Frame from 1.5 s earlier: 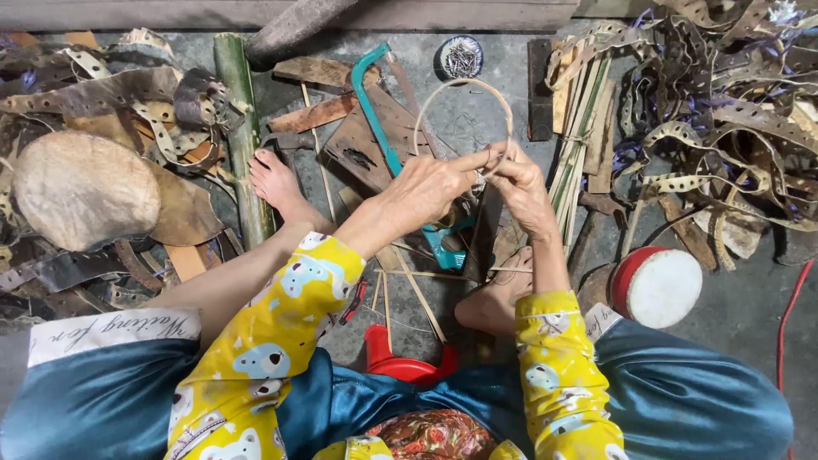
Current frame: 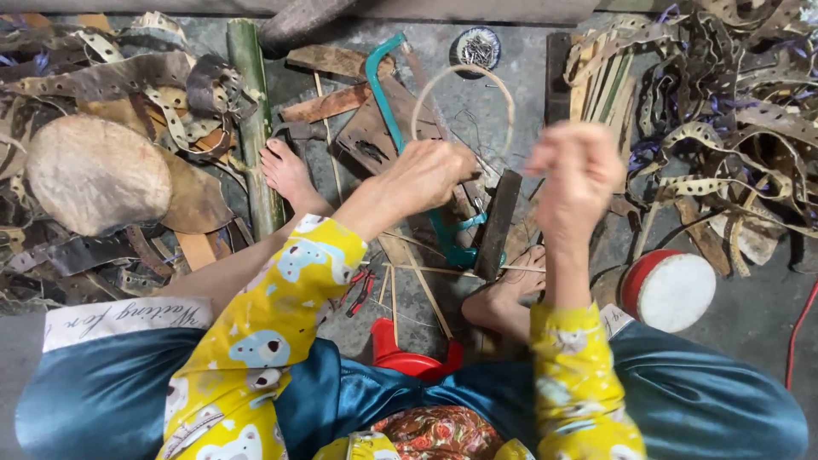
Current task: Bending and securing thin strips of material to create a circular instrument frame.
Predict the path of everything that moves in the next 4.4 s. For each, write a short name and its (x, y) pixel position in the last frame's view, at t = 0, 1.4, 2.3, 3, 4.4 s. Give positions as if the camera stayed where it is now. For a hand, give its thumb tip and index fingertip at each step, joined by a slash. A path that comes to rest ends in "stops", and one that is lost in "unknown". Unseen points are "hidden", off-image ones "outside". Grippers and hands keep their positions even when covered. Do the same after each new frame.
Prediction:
thin bamboo hoop: (463, 118) (490, 133) (483, 124) (476, 85) (469, 103)
thin binding wire: hidden (487, 148) (485, 152) (503, 152) (513, 170)
left hand: (460, 171)/(451, 180) (473, 176)/(467, 174) (457, 174)/(461, 161) (468, 155)/(482, 136) (462, 167)/(471, 157)
right hand: (562, 129)/(548, 132) (469, 183)/(482, 180) (481, 180)/(487, 163) (493, 178)/(524, 137) (538, 179)/(546, 196)

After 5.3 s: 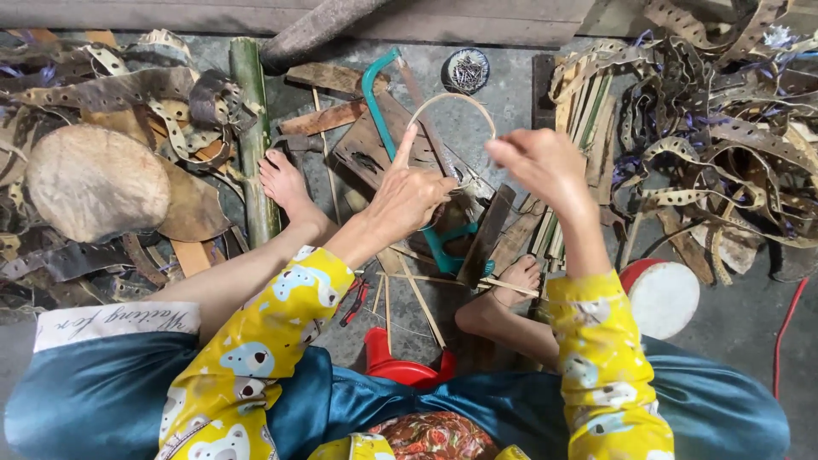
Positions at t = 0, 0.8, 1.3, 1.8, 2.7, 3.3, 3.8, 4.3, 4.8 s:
thin bamboo hoop: (451, 141) (443, 138) (439, 139) (445, 140) (439, 135) (426, 127) hidden hidden hidden
dark rectangular block: (487, 234) (487, 234) (487, 234) (487, 234) (487, 234) (487, 234) (487, 234) (483, 238) (389, 228)
wide brown wooden slab: hidden hidden hidden hidden hidden hidden (394, 78) (363, 75) (323, 71)
left hand: (450, 192)/(444, 187) (440, 180)/(430, 186) (436, 182)/(431, 185) (416, 185)/(429, 159) (434, 175)/(443, 170) (435, 181)/(442, 165) (378, 36)/(370, 46) unknown
right hand: (488, 139)/(501, 149) (460, 183)/(451, 159) (455, 171)/(452, 174) (453, 183)/(462, 176) (566, 133)/(563, 113) (659, 119)/(663, 112) (555, 188)/(557, 184) (489, 215)/(529, 187) (411, 236)/(425, 195)

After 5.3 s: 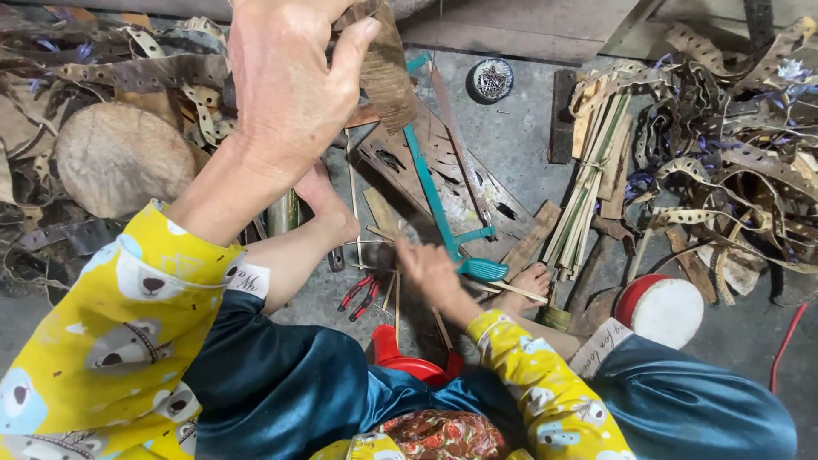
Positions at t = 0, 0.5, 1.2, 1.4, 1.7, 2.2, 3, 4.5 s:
thin bamboo hoop: hidden (330, 5) (348, 6) (357, 9) (347, 12) (371, 5) (461, 80) (465, 121)
teal hacksaw: (437, 169) (437, 169) (422, 202) (402, 241) (401, 249) (400, 249) (395, 253) (398, 261)
dark rectangular block: (409, 243) (417, 326) (423, 331) stops
wide brown wooden slab: (386, 70) (398, 97) (406, 102) (411, 105) (403, 108) (382, 80) hidden hidden
left hand: (363, 30)/(360, 1) (383, 54)/(381, 44) (390, 67)/(393, 58) (396, 70)/(399, 59) (390, 66)/(395, 55) (356, 45)/(361, 18) (473, 140)/(478, 131) (466, 172)/(466, 162)
right hand: (397, 256)/(397, 232) (388, 272)/(395, 248) (429, 251)/(434, 233) (426, 278)/(429, 261) (429, 291)/(431, 277) (413, 306)/(415, 283) (411, 289)/(418, 280) (476, 166)/(481, 161)

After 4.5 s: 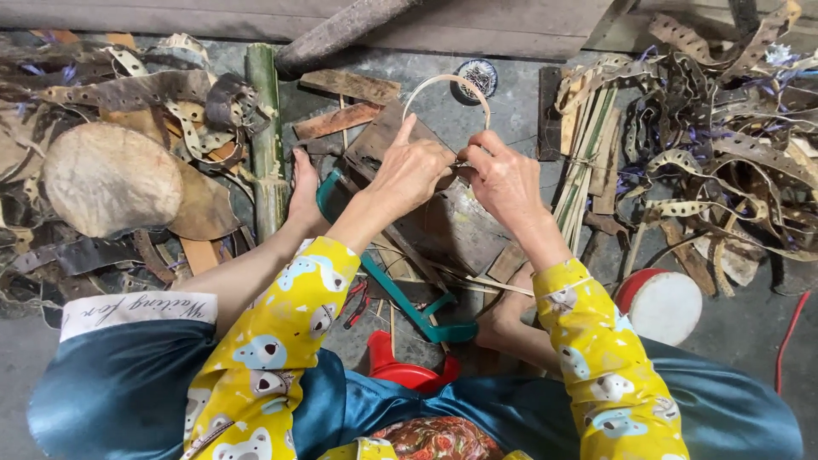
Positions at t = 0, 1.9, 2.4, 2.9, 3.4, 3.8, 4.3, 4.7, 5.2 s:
thin bamboo hoop: (446, 120) hidden (460, 116) (434, 104) (432, 117) (441, 118) (440, 119) (449, 121) (425, 113)
reddish wooden slat: (335, 121) (305, 104) (514, 158) (495, 219) (457, 182) (463, 178) (459, 177) (464, 172) (492, 184)
left hand: (449, 171)/(450, 162) (313, 190)/(309, 160) (455, 161)/(467, 160) (437, 151)/(437, 156) (428, 162)/(444, 165) (438, 172)/(445, 173) (442, 170)/(444, 172) (447, 167)/(444, 175) (431, 153)/(439, 155)
right hand: (459, 165)/(463, 160) (324, 116)/(335, 104) (515, 164)/(513, 147) (475, 216)/(494, 216) (434, 184)/(458, 184) (440, 181)/(467, 177) (442, 182)/(471, 174) (455, 174)/(485, 152) (472, 187)/(507, 168)

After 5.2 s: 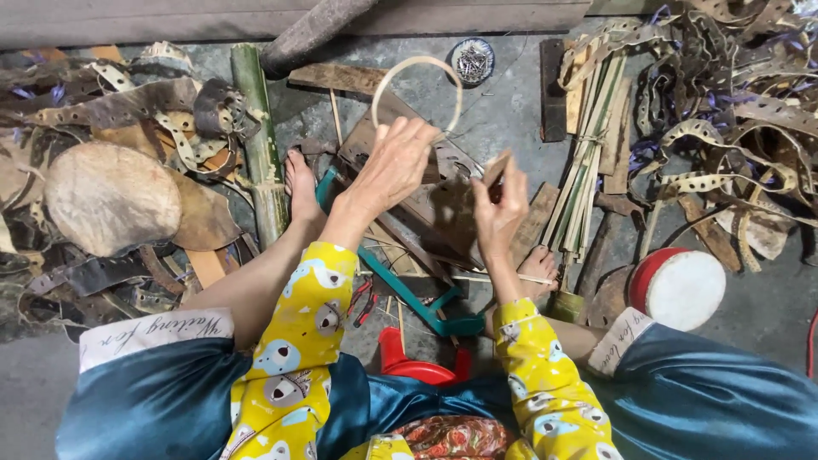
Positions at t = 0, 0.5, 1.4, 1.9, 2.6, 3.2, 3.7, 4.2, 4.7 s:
thin bamboo hoop: (417, 101) (433, 108) (423, 100) (427, 108) (430, 106) (444, 107) stops
reddish wooden slat: (495, 171) (467, 163) (452, 151) (453, 155) (459, 148) (466, 157) stops
thin binding wire: hidden hidden (488, 122) (485, 122) (480, 122) (475, 134) (478, 144) (479, 154) (497, 137)
left hand: (427, 143)/(436, 145) (442, 154)/(450, 148) (454, 163)/(433, 153) (461, 169)/(430, 154) (456, 158)/(434, 151) (465, 165)/(445, 158) (467, 165)/(445, 160) stops
right hand: (474, 175)/(510, 152) (442, 177)/(479, 145) (429, 169)/(464, 138) (437, 167)/(461, 134) (434, 171)/(453, 130) (442, 176)/(472, 139) (492, 183)/(487, 171) (487, 187)/(486, 178) (515, 153)/(515, 157)

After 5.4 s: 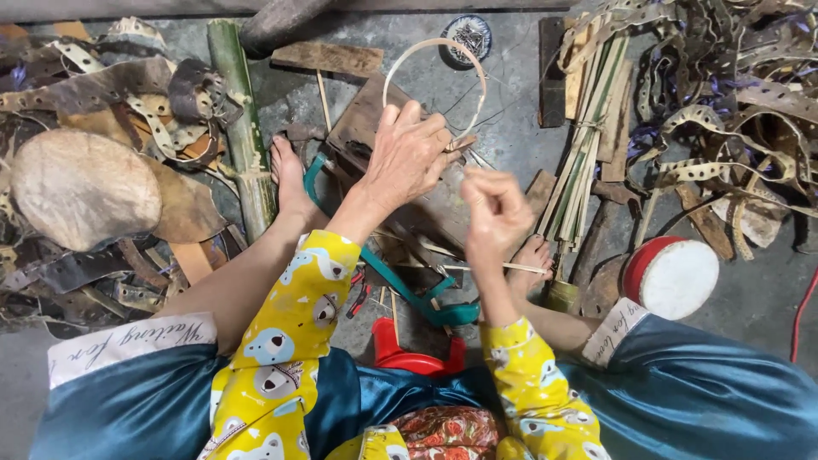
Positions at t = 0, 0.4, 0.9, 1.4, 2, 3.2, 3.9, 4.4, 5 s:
thin bamboo hoop: (435, 89) (437, 90) (436, 89) (439, 96) (444, 100) (448, 104) (454, 100) (464, 105) (458, 101)
reddish wooden slat: (461, 143) (462, 146) (460, 146) (462, 149) (465, 147) (472, 159) stops
thin binding wire: (470, 160) (452, 183) (452, 183) (455, 183) (457, 166) (487, 143) (489, 140) (487, 115) (487, 113)
left hand: (461, 153)/(439, 152) (451, 151)/(436, 151) (445, 151)/(433, 149) (442, 155)/(438, 147) (452, 157)/(466, 133) (469, 165)/(447, 160) (473, 167)/(454, 158) (475, 173)/(457, 165) (473, 166)/(455, 162)
right hand: (463, 177)/(467, 183) (433, 196)/(438, 196) (436, 194)/(439, 192) (438, 190)/(441, 184) (427, 192)/(430, 184) (501, 150)/(493, 149) (490, 130)/(487, 125) (469, 144)/(466, 140) (569, 132)/(541, 149)

